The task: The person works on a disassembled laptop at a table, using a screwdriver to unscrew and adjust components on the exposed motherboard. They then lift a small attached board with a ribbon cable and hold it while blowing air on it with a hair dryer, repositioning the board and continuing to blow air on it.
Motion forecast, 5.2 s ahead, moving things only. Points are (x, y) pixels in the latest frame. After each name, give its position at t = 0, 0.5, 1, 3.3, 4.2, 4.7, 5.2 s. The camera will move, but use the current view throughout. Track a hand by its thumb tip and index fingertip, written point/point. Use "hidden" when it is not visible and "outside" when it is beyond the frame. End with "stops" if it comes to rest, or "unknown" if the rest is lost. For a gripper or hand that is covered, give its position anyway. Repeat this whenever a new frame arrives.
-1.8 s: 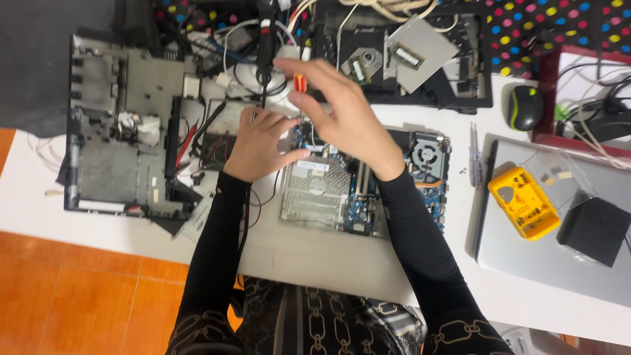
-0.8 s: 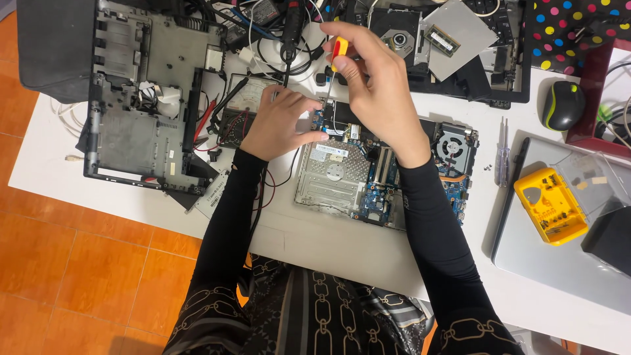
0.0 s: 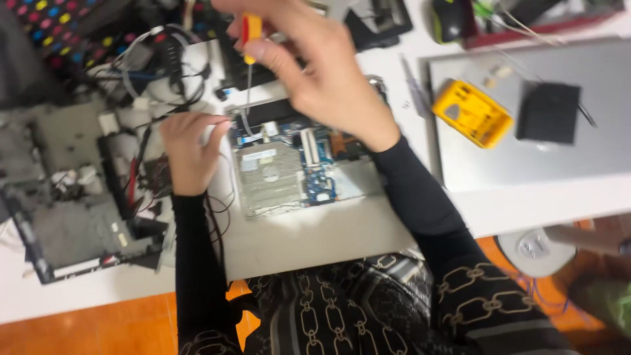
yellow and red screwdriver: (249, 59) (429, 21) (423, 10) outside (403, 96) (393, 103) (393, 103)
left hand: (235, 126)/(230, 124) (371, 104)/(367, 101) (367, 97)/(379, 97) (238, 141)/(218, 102) (245, 144)/(227, 114) (240, 148)/(221, 120) (239, 148)/(221, 120)
right hand: (254, 48)/(235, 11) (575, 5)/(576, 28) (619, 31)/(604, 44) (590, 15)/(574, 15) (412, 104)/(420, 106) (403, 113)/(408, 112) (403, 114)/(406, 112)

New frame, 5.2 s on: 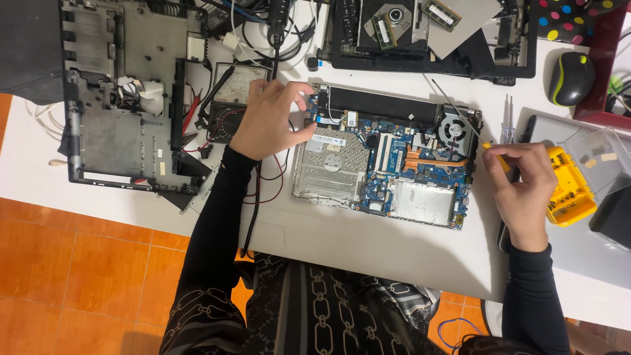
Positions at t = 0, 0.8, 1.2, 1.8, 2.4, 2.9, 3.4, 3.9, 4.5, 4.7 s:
yellow and red screwdriver: (482, 141) (478, 145) (474, 143) (472, 146) (471, 145) (477, 140) (474, 151) (496, 181) (482, 183) (482, 183)
small blue circuit board with ribbon cable: (314, 107) (314, 107) (316, 108) (319, 111) (320, 131) (325, 133) (329, 119) (332, 123) (333, 131) (334, 133)
left hand: (312, 127)/(309, 94) (312, 128)/(310, 93) (311, 128)/(315, 96) (318, 137)/(321, 92) (323, 157)/(333, 113) (325, 163)/(335, 100) (341, 147)/(334, 81) (342, 147)/(337, 82) (349, 154)/(349, 90) (351, 155)/(352, 93)
right hand: (488, 156)/(493, 155) (485, 157)/(490, 157) (484, 157)/(488, 155) (481, 158)/(486, 154) (479, 158)/(483, 152) (488, 150)/(496, 143) (483, 166)/(491, 152) (499, 196)/(510, 187) (492, 193)/(494, 188) (505, 178)/(509, 169)

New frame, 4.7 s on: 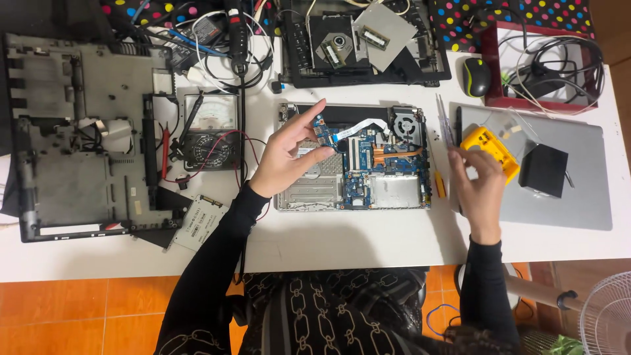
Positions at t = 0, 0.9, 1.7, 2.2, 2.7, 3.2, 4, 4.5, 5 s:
small blue circuit board with ribbon cable: (323, 132) (335, 137) (341, 132) (338, 129) (349, 148) (345, 148) (244, 67) (241, 67) (242, 72)
black hair dryer: (237, 35) (237, 35) (237, 35) (237, 35) (237, 35) (237, 35) (237, 35) outside outside
left hand: (331, 156)/(322, 101) (338, 161)/(335, 115) (337, 152)/(330, 113) (332, 148)/(332, 116) (341, 170)/(349, 130) (335, 179)/(347, 124) (262, 89)/(235, 37) stops
right hand: (453, 154)/(454, 147) (349, 154)/(352, 143) (350, 153)/(354, 146) (351, 154)/(353, 151) (360, 152)/(358, 154) (353, 150)/(348, 155) (219, 7)/outside outside (345, 1)/outside

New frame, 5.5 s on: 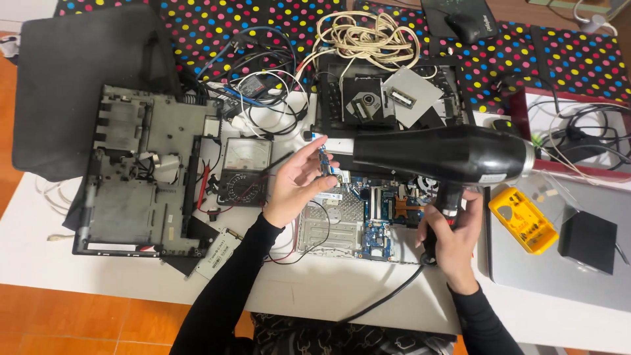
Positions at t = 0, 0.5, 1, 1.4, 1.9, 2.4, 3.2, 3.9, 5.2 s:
small blue circuit board with ribbon cable: (324, 163) (327, 164) (328, 162) (328, 162) (326, 162) (319, 160) (320, 159) (317, 159) (305, 146)
black hair dryer: (449, 156) (435, 174) (436, 180) (437, 177) (429, 178) (431, 178) (427, 177) (427, 178) (422, 173)
left hand: (333, 183)/(325, 139) (335, 186)/(329, 140) (335, 186)/(328, 139) (334, 186)/(328, 138) (332, 184)/(324, 139) (328, 178)/(315, 135) (327, 180)/(314, 136) (326, 178)/(312, 135) (291, 150)/(301, 133)
right hand: (430, 209)/(453, 193) (418, 223)/(446, 204) (416, 226)/(444, 205) (417, 224)/(447, 207) (412, 225)/(439, 206) (413, 224)/(440, 206) (409, 225)/(435, 208) stops

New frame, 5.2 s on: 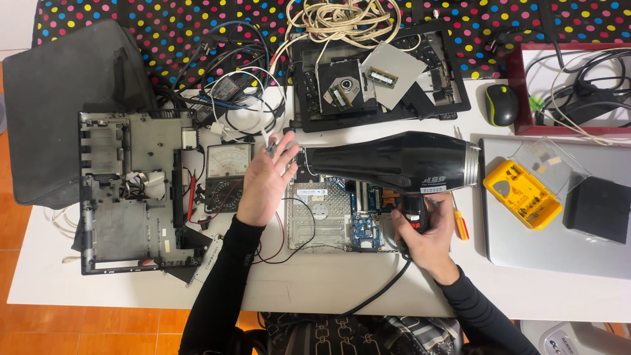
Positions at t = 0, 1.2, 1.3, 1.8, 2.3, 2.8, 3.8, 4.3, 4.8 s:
small blue circuit board with ribbon cable: (281, 150) (284, 149) (283, 149) (292, 152) (293, 153) (295, 155) (270, 144) (271, 142) (263, 143)
black hair dryer: (399, 163) (397, 167) (396, 168) (400, 168) (399, 164) (396, 169) (403, 170) (381, 178) (374, 175)
left hand: (264, 157)/(277, 136) (266, 150)/(291, 138) (265, 151)/(289, 136) (291, 166)/(290, 136) (292, 165)/(292, 135) (294, 168)/(293, 137) (281, 158)/(264, 128) (266, 152)/(261, 130) (261, 153)/(258, 134)
right hand: (396, 214)/(420, 196) (393, 217)/(417, 198) (393, 217)/(417, 197) (395, 216)/(419, 196) (395, 215)/(418, 192) (393, 217)/(416, 192) (397, 217)/(422, 201) (382, 223)/(401, 202) (378, 222)/(399, 208)

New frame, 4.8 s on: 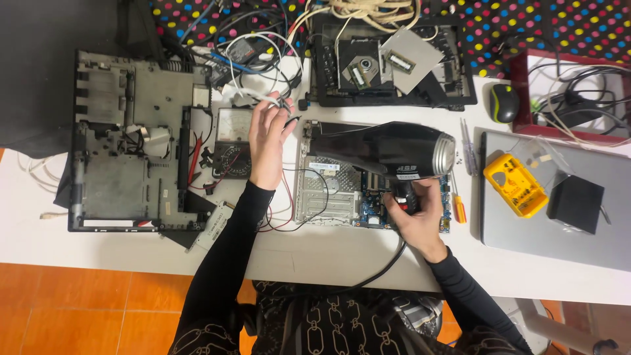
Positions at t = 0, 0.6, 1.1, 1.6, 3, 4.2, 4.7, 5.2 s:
black hair dryer: (389, 150) (386, 156) (387, 158) (400, 170) (407, 152) (391, 150) (385, 158) (389, 150)
left hand: (281, 114)/(276, 95) (280, 118)/(278, 96) (276, 112)/(273, 90) (276, 114)/(277, 95) (263, 113)/(266, 96) (270, 118)/(274, 100) (266, 115)/(269, 96) (266, 114)/(271, 96)
right hand: (388, 196)/(411, 184) (385, 201)/(407, 189) (385, 198)/(403, 180) (392, 201)/(410, 179) (395, 194)/(422, 173) (387, 193)/(412, 179) (382, 197)/(403, 182) (384, 195)/(406, 179)

